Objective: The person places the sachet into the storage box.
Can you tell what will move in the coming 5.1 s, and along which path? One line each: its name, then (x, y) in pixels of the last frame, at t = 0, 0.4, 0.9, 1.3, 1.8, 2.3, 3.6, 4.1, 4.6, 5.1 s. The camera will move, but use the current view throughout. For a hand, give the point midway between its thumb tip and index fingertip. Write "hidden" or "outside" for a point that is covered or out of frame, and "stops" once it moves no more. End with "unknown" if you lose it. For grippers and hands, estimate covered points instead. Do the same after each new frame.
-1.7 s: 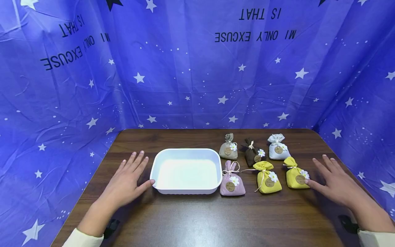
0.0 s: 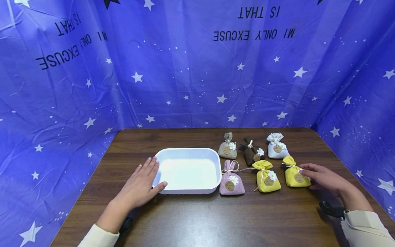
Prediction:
yellow sachet: (296, 174) (295, 175) (294, 175) (294, 175) (293, 174) (291, 170) (266, 156) (253, 154) (240, 151) (229, 148)
right hand: (301, 171) (300, 172) (300, 173) (300, 173) (299, 171) (296, 167) (271, 153) (258, 151) (245, 148) (234, 144)

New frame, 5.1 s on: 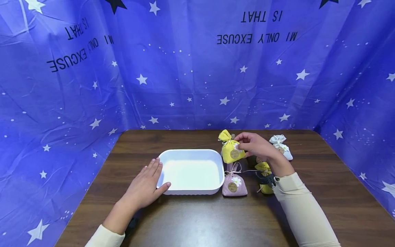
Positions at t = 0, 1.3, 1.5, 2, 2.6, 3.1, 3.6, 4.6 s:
yellow sachet: (231, 149) (204, 148) (199, 149) (189, 151) (178, 158) (172, 163) stops
right hand: (236, 146) (207, 144) (202, 145) (191, 147) (180, 154) (174, 159) (174, 160) (196, 150)

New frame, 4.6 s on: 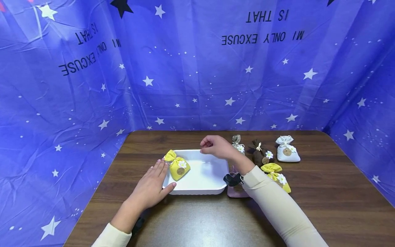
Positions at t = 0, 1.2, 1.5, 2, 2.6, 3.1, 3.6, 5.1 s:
yellow sachet: (278, 179) (278, 179) (278, 179) (278, 179) (278, 179) (278, 179) (271, 182) (267, 178)
right hand: (201, 150) (243, 151) (257, 154) (275, 158) (283, 173) (283, 178) (281, 179) (278, 178)

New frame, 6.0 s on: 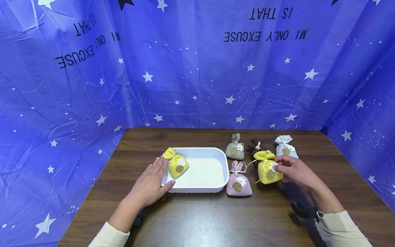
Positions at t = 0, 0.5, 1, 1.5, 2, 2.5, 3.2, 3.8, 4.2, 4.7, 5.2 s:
yellow sachet: (268, 169) (264, 164) (259, 160) (252, 158) (244, 156) (235, 153) (227, 154) (215, 154) (206, 153) (200, 153) (194, 156)
right hand: (273, 166) (268, 161) (264, 156) (256, 155) (248, 151) (240, 149) (231, 150) (218, 150) (209, 149) (202, 149) (195, 153)

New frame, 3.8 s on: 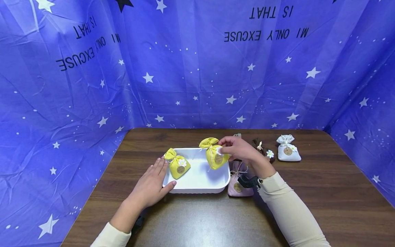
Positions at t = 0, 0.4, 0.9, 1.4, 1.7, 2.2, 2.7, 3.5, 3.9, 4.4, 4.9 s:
yellow sachet: (215, 154) (206, 154) (201, 153) (195, 156) (192, 158) (193, 161) stops
right hand: (219, 150) (209, 150) (203, 150) (196, 153) (193, 155) (196, 157) (198, 153) (220, 148) (234, 153) (245, 166) (249, 176)

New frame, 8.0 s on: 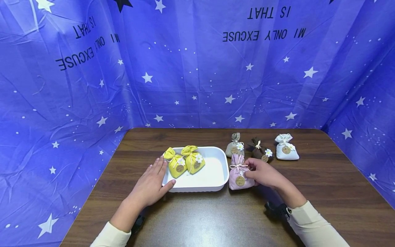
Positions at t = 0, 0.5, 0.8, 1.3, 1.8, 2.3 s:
pink sachet: (241, 176) (240, 169) (240, 166) (239, 163) (236, 159) (227, 155)
right hand: (245, 174) (245, 168) (244, 165) (243, 160) (241, 157) (231, 153)

